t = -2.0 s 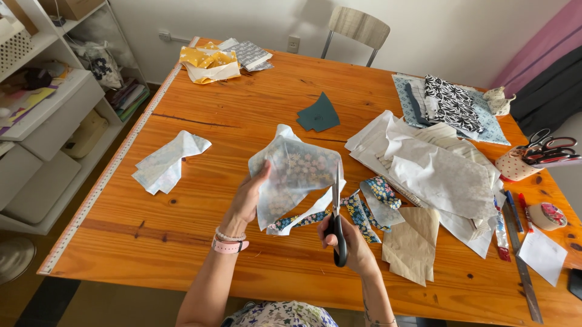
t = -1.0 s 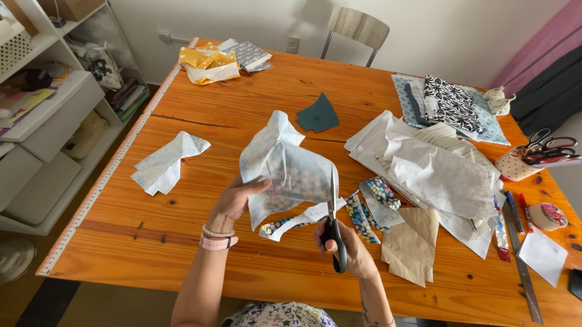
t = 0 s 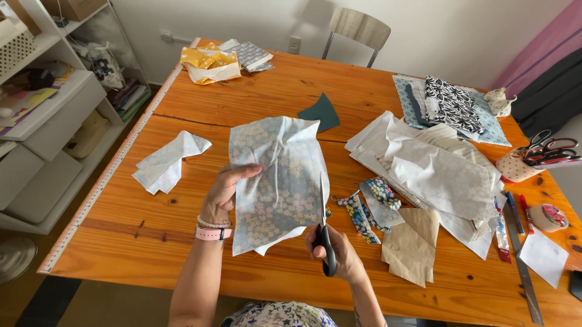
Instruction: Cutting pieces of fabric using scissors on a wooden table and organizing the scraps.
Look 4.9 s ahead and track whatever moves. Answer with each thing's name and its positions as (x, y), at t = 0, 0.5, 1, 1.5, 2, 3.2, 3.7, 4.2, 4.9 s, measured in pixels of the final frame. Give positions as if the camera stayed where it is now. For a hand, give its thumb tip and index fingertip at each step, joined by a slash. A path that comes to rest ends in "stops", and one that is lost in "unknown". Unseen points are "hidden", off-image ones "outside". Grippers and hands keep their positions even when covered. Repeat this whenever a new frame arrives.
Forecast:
black-handled scissors: (324, 227) (325, 227) (320, 227) (321, 219) (325, 213) (329, 225) (328, 225) (329, 223) (326, 216)
pale floral fabric panel: (277, 183) (281, 189) (281, 190) (282, 191) (284, 192) (287, 193) (290, 195) (291, 197) (297, 205)
left hand: (255, 181)/(260, 171) (259, 180)/(266, 181) (259, 186)/(266, 186) (260, 188)/(270, 187) (267, 183)/(276, 185) (289, 164)/(272, 179) (287, 166)/(287, 171) (284, 167)/(285, 171) (281, 173)/(282, 184)
right hand: (317, 250)/(311, 243) (318, 247)/(307, 240) (311, 249)/(299, 232) (310, 240)/(315, 242) (308, 229)/(321, 235) (328, 251)/(321, 242) (329, 253)/(320, 245) (326, 249)/(314, 241) (315, 237)/(309, 230)

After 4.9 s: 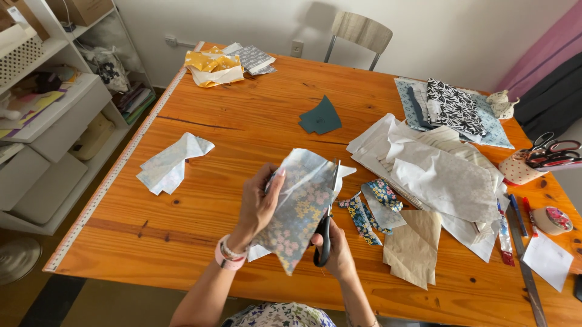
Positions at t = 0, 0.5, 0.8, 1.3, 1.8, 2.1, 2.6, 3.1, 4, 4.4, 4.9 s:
pale floral fabric panel: (298, 205) (278, 212) (277, 211) (274, 211) (277, 219) (279, 213) (282, 214) (280, 217) stops
left hand: (283, 173)/(284, 184) (288, 170)/(281, 184) (289, 170)/(280, 183) (289, 169)/(278, 183) (296, 180)/(284, 193) (293, 176)/(286, 188) (297, 181)/(289, 191) (303, 187)/(293, 181) (302, 174)/(288, 192) (303, 186)/(292, 200) (299, 188)/(293, 196)
right hand: (316, 237)/(311, 230) (331, 249)/(326, 238) (327, 248)/(324, 240) (329, 252)/(323, 239) (328, 251)/(321, 239) (326, 251)/(320, 236) (329, 252)/(318, 235) (320, 251)/(319, 237) (316, 249)/(320, 235) (319, 250)/(317, 235) (313, 244)/(318, 234)

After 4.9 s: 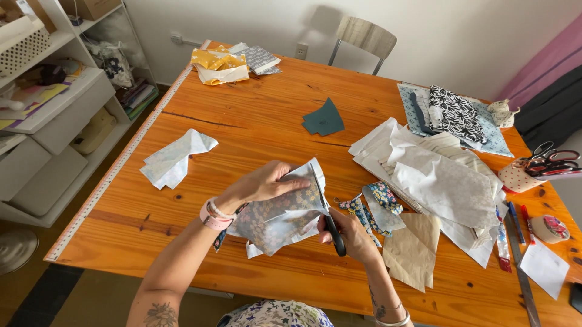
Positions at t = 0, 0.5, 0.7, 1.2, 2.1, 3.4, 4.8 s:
black-handled scissors: (328, 215) (330, 212) (324, 207) (327, 223) (332, 216) (334, 201) (334, 201)
pale floral fabric panel: (280, 211) (279, 187) (298, 172) (309, 168) (293, 170) (309, 185) (306, 190)
left hand: (303, 186)/(296, 193) (287, 205)/(300, 187) (299, 189)/(307, 175) (298, 178)/(295, 165) (287, 184)/(268, 193) (315, 210)/(319, 188) (320, 201)/(309, 219)
right hand: (314, 241)/(320, 232) (309, 221)/(316, 222) (307, 218)/(311, 221) (317, 242)/(309, 232) (328, 236)/(315, 230) (319, 219)/(313, 206) (317, 211)/(320, 190)

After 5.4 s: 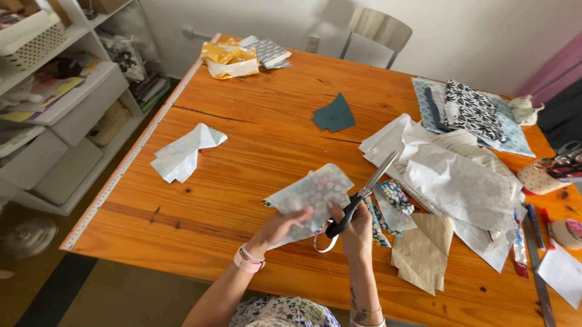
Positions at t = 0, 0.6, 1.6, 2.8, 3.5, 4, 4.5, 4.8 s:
black-handled scissors: (358, 196) (352, 218) (356, 245) (353, 239) (369, 251) stops
pale floral fabric panel: (309, 195) (221, 162) (225, 166) stops
bunch of floral and white fabric strips: (318, 236) (318, 236) (393, 166) (333, 202) (313, 209) (285, 241) (282, 192) (310, 186)
dark floral rectangular scrap: (395, 203) (395, 203) (395, 203) (395, 203) (362, 166) (281, 167) (274, 188) (270, 199)
left hand: (315, 207)/(315, 213) (210, 149)/(167, 126) (361, 135)/(377, 129) (326, 225)/(340, 201) (321, 221)/(323, 215) (294, 250)/(293, 252) (291, 190)/(284, 184) (302, 174)/(302, 163)
right hand: (330, 203)/(339, 200) (335, 229)/(347, 221) (351, 251)/(355, 243) (340, 244)/(347, 226) (366, 150)/(366, 152) (301, 143)/(294, 142) (313, 189)/(297, 171) (332, 188)/(329, 181)

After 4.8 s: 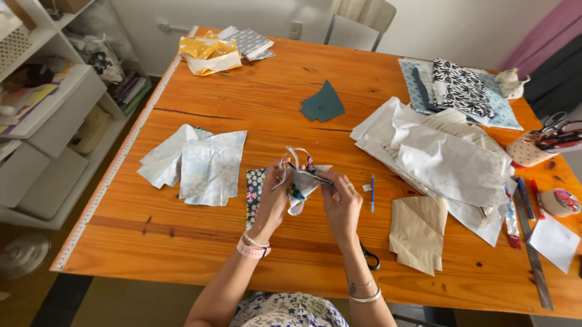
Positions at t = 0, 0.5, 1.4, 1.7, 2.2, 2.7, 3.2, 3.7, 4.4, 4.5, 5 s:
black-handled scissors: (366, 254) (366, 254) (366, 254) (366, 254) (366, 254) (366, 254) (387, 193) (483, 249) (545, 277) stops
pale floral fabric panel: (213, 168) (213, 168) (213, 168) (209, 159) (228, 151) stops
bunch of floral and white fabric strips: (300, 182) (296, 150) (265, 74) stops
dark floral rectangular scrap: (255, 195) (255, 195) (255, 195) (263, 197) (285, 192) (296, 175) (280, 90) stops
brown paper pattern: (417, 233) (417, 233) (417, 233) (417, 233) (417, 233) (417, 233) (417, 233) (417, 233) (491, 250) (497, 249) (501, 252)
thin blue pen: (373, 193) (373, 193) (373, 193) (373, 193) (373, 193) (373, 193) (373, 193) (373, 193) (415, 205) (451, 214) (493, 236)
left hand: (291, 170)/(290, 158) (293, 124)/(298, 120) (260, 178)/(250, 141) (224, 167)/(207, 147) (286, 175)/(284, 176) (300, 146)/(293, 153) (386, 133)/(387, 131) (406, 168)/(404, 153) (406, 211)/(398, 208) (445, 218)/(438, 214) (422, 150)/(393, 154)
right hand: (323, 182)/(318, 175) (321, 217)/(320, 197) (350, 221)/(359, 204) (259, 193)/(266, 175) (285, 195)/(297, 155) (321, 209)/(335, 181) (368, 214)/(370, 205) (470, 255)/(472, 248) (483, 265)/(487, 245) (489, 258)/(501, 234) (497, 247)/(505, 232)

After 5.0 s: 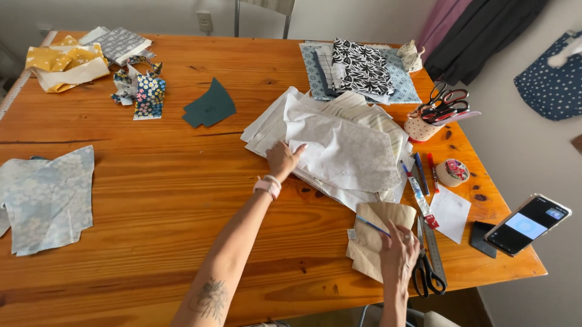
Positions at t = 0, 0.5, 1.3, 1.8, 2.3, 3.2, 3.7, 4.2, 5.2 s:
brown paper pattern: (380, 239) (380, 239) (380, 239) (380, 239) (378, 239) (195, 230) (177, 250) (184, 245) (304, 199)
thin blue pen: (374, 227) (371, 237) (371, 237) (371, 237) (336, 234) (244, 226) (224, 204) (221, 201) (250, 275)
white fabric sheet: (338, 148) (254, 193) (231, 235) (224, 239) (224, 239) (224, 239) (224, 239) (224, 239) (230, 244)
left hand: (308, 144)/(284, 152) (184, 174)/(193, 170) (256, 245)/(248, 206) (194, 222)/(188, 197) (227, 254)/(232, 237) (168, 279)/(138, 219) (169, 264)/(142, 244) (172, 260)/(162, 244) (223, 194)/(209, 188)
right hand: (383, 235)/(388, 219) (274, 272)/(278, 242) (279, 242)/(289, 225) (276, 212)/(288, 192) (387, 221)/(390, 218) (222, 232)/(242, 226) (217, 217)/(226, 209) (222, 209)/(229, 210) (217, 284)/(239, 259)

